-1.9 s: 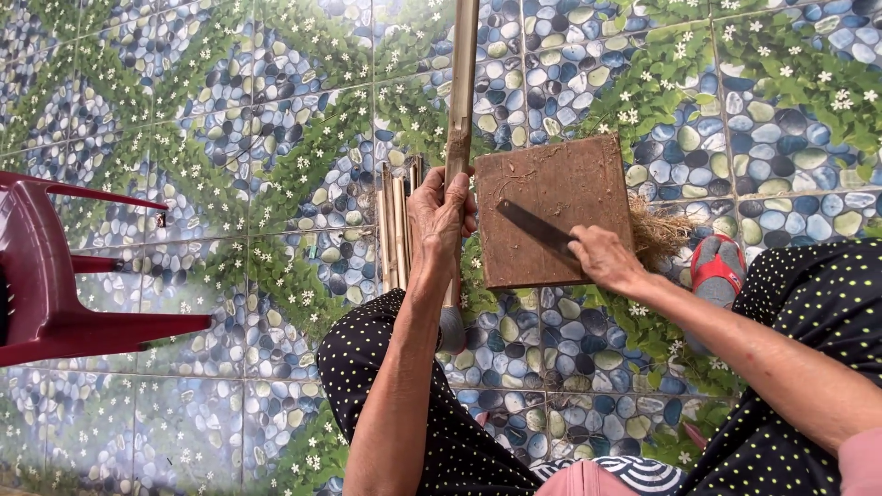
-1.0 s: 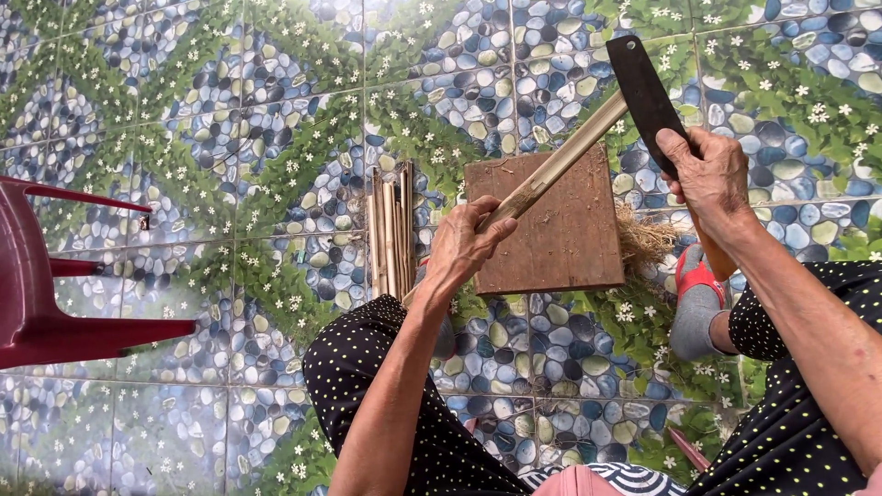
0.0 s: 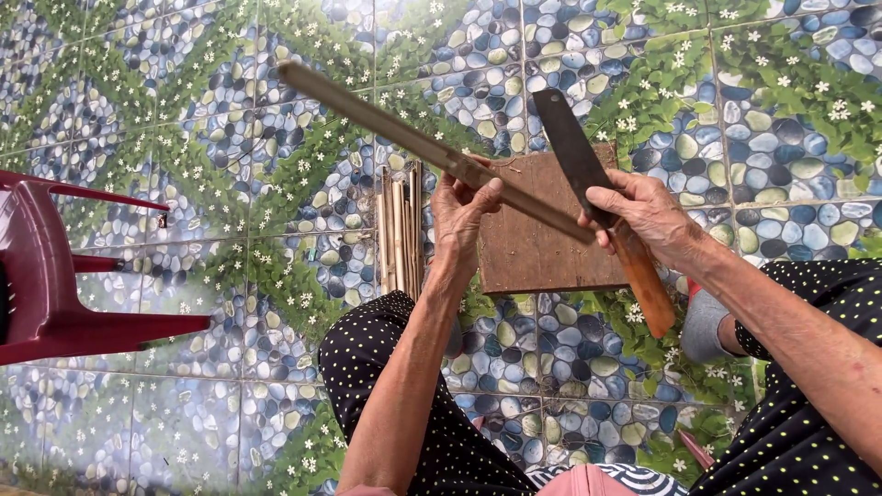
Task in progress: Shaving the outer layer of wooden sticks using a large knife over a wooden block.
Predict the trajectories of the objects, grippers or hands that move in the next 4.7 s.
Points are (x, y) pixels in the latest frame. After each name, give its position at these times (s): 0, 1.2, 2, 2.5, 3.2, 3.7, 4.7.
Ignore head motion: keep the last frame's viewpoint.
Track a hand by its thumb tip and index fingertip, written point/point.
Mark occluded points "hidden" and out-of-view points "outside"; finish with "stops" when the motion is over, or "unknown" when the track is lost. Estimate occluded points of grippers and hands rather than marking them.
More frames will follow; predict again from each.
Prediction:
large knife with orange wooden handle: (604, 211) (617, 230) (620, 234) (594, 248) (564, 261) (588, 247) (594, 244)
wide bamboo stick: (448, 158) (486, 192) (488, 195) (487, 193) (488, 194) (495, 197) (506, 198)
left hand: (501, 177)/(484, 159) (505, 185)/(503, 182) (456, 190)/(442, 190) (439, 188)/(428, 195) (442, 186)/(432, 192) (456, 195)/(447, 186) (478, 204)/(474, 196)
right hand: (589, 194)/(584, 198) (600, 205)/(600, 210) (611, 206)/(612, 213) (580, 216)/(585, 223) (544, 228)/(547, 239) (570, 215)/(576, 225) (581, 212)/(583, 226)

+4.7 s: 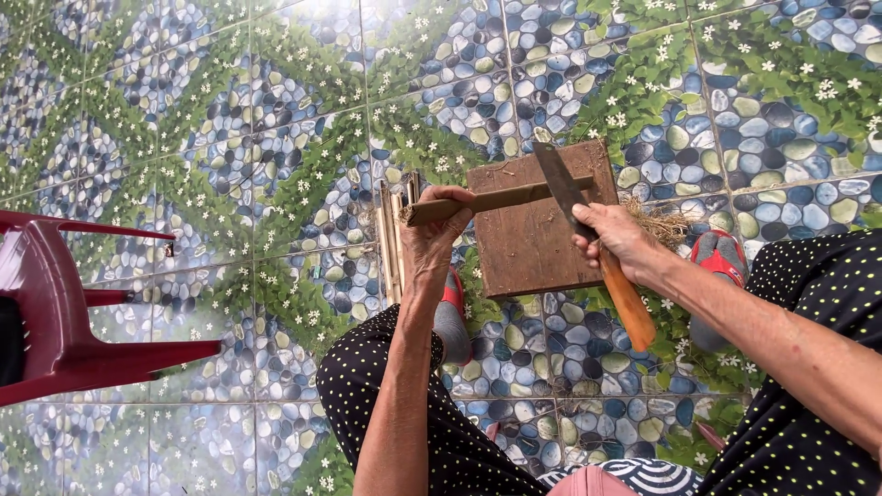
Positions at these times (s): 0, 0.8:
large knife with orange wooden handle: (591, 238) (610, 238)
left hand: (472, 207)/(468, 199) (485, 219)/(486, 217)

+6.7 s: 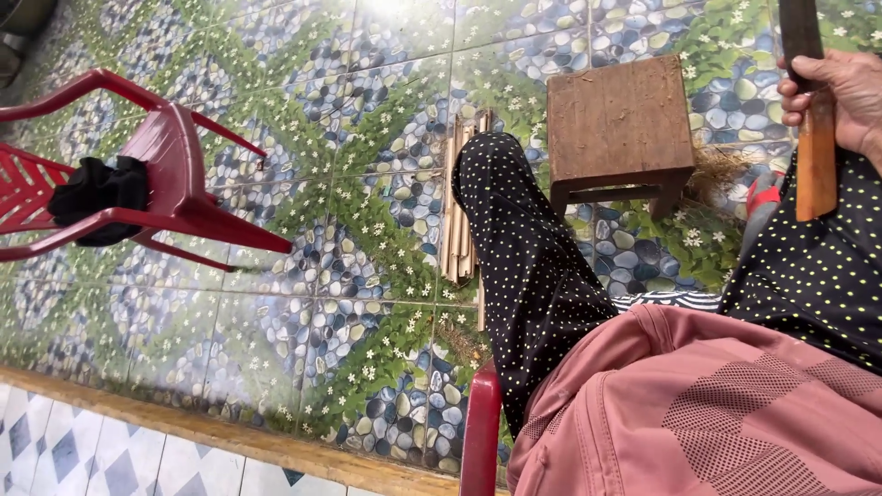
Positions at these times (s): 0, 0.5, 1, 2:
large knife with orange wooden handle: (809, 83) (804, 91) (799, 98) (689, 135)
long thin bamboo stick: hidden (386, 459) (310, 43) (516, 56)

